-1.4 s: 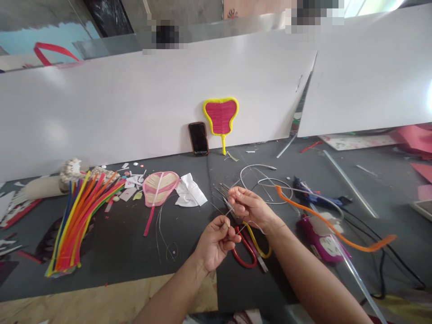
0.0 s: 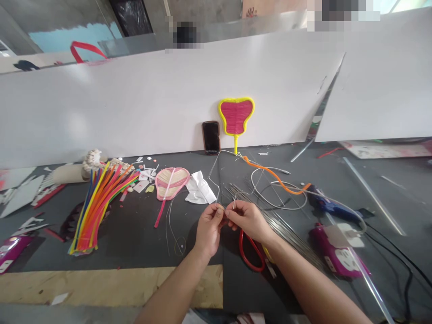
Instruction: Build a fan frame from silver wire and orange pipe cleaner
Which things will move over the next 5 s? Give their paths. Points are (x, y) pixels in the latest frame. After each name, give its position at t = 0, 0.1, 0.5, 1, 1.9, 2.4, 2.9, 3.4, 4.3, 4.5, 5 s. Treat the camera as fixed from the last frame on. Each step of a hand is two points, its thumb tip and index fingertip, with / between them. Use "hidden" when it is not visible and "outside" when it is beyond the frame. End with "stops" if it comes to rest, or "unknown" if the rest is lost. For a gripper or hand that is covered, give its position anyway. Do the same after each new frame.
silver wire fan frame: (233, 178) (233, 178) (230, 178) (225, 180) (221, 181) (215, 184) (213, 184) (214, 186) (220, 185) stops
bent orange pipe cleaner: (275, 176) (276, 175) (272, 176) (265, 172) (251, 162) (247, 165) (245, 165) (243, 166) (252, 160) stops
bundle of colorful pipe cleaners: (97, 203) (97, 203) (97, 203) (97, 203) (97, 203) (97, 203) (97, 203) (97, 203) (94, 201) (90, 204) (129, 191)
left hand: (224, 208)/(224, 212) (224, 209)/(226, 212) (225, 208)/(225, 210) (221, 207)/(222, 208) (225, 208)/(226, 210) (225, 210)/(225, 213) (225, 210)/(224, 215) (223, 211)/(223, 217) (109, 218)/(91, 209) (87, 224)/(73, 214) (126, 215)/(128, 198)
right hand: (224, 211)/(226, 215) (226, 210)/(228, 215) (227, 211)/(228, 215) (226, 210)/(227, 211) (229, 209)/(229, 215) (231, 211)/(230, 217) (228, 211)/(228, 216) (225, 214)/(224, 216) (234, 212)/(236, 210) stops

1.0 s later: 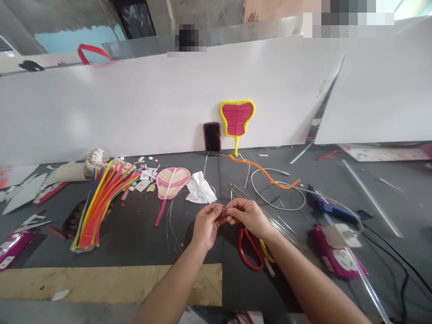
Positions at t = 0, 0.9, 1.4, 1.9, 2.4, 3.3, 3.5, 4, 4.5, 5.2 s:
silver wire fan frame: (225, 180) (222, 181) (216, 183) (214, 184) (215, 186) (221, 184) (220, 186) (221, 186) (222, 183) (221, 182)
bent orange pipe cleaner: (265, 173) (252, 163) (247, 165) (246, 166) (244, 166) (253, 160) (253, 161) (253, 163) stops
bundle of colorful pipe cleaners: (99, 202) (99, 202) (99, 202) (99, 202) (99, 202) (97, 199) (93, 201) (132, 189) (143, 194) (142, 197)
left hand: (222, 206)/(222, 208) (226, 208)/(226, 209) (226, 210)/(225, 212) (225, 209)/(225, 214) (224, 210)/(223, 216) (111, 215)/(94, 206) (89, 221)/(76, 210) (128, 212)/(130, 197) (138, 199)/(141, 197) (134, 192)/(134, 190)
right hand: (227, 209)/(227, 210) (230, 208)/(230, 215) (231, 210)/(230, 217) (228, 210)/(229, 215) (225, 213)/(225, 215) (234, 211)/(236, 210) stops

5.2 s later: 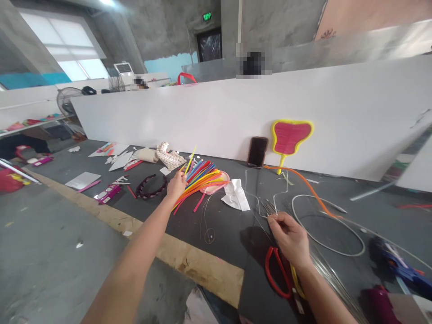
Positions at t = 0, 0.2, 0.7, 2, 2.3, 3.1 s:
bent orange pipe cleaner: (306, 181) (304, 180) (304, 179) (308, 173) (302, 178) (296, 180)
yellow pipe cleaner: (190, 162) (187, 172) (196, 171) (196, 167) stops
left hand: (185, 177)/(185, 176) (183, 183)/(184, 183) (178, 187)/(179, 187) (257, 212)/(259, 210) (262, 213)/(263, 212) (261, 213)/(259, 219)

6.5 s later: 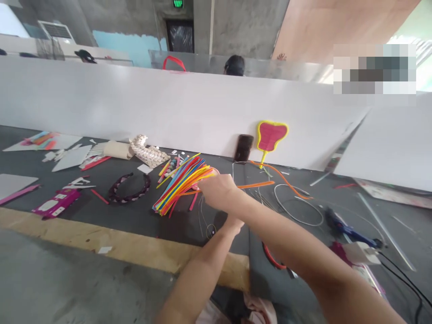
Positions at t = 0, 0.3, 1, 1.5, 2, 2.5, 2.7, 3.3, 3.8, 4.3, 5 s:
bent orange pipe cleaner: hidden hidden (295, 174) (290, 177) (285, 172) (304, 165) (296, 165) (298, 166) (295, 161) (286, 160) (291, 164)
long orange pipe cleaner: (246, 185) (258, 186) (289, 270) (287, 261) (275, 259) (289, 265) (300, 265) (299, 261) stops
right hand: (207, 192)/(203, 195) (265, 207)/(261, 214) (274, 232)/(272, 242) (307, 207)/(300, 202) (292, 198)/(297, 184) (264, 220)/(262, 201) (269, 213)/(262, 202) (269, 212)/(265, 210) (270, 212)/(267, 213) stops

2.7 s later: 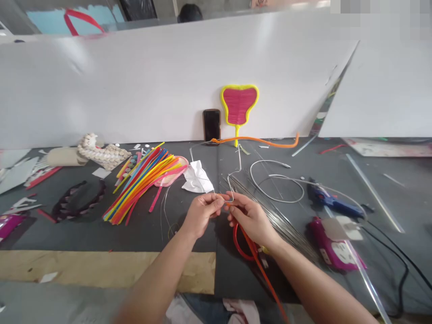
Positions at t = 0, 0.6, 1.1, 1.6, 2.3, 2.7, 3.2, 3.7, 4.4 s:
silver wire fan frame: (216, 171) (220, 171) (215, 171) (211, 173) (215, 171) (218, 170) (223, 170) (222, 170) (226, 169)
bent orange pipe cleaner: (258, 140) (259, 143) (255, 136) (245, 137) (252, 141) (253, 142) (252, 146) (262, 140) (268, 143)
long orange pipe cleaner: (261, 267) (259, 263) (258, 263) (257, 263) (257, 262) (259, 262) (259, 260) stops
right hand: (230, 207)/(226, 193) (228, 206)/(226, 203) (229, 206)/(229, 206) (228, 206)/(227, 207) (228, 203)/(227, 207) (230, 201)/(230, 208) (230, 200)/(231, 208) stops

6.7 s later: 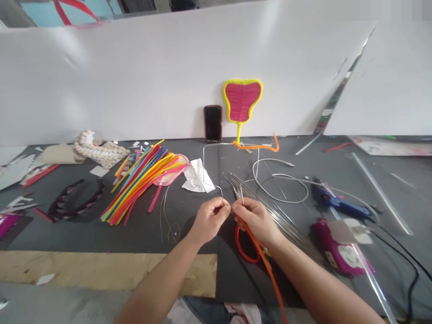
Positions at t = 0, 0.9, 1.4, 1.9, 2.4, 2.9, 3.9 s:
silver wire fan frame: (230, 171) (233, 172) (228, 172) (211, 174) (228, 168) (232, 169) (236, 170)
bent orange pipe cleaner: (259, 147) (271, 158) (269, 149) (232, 139) (254, 144) (265, 149) (282, 152)
long orange pipe cleaner: (266, 261) (246, 260) (243, 260) (252, 260) (258, 257) (242, 259) (245, 260)
left hand: (230, 206)/(229, 216) (227, 203)/(228, 210) (226, 202)/(226, 211) (228, 204)/(228, 213) (225, 198)/(230, 205) (226, 199)/(228, 206) (229, 200)/(227, 207)
right hand: (232, 205)/(235, 215) (237, 201)/(237, 208) (231, 209)/(229, 208) (231, 206)/(230, 212) (235, 201)/(232, 206) (232, 205)/(232, 211) (232, 204)/(232, 210)

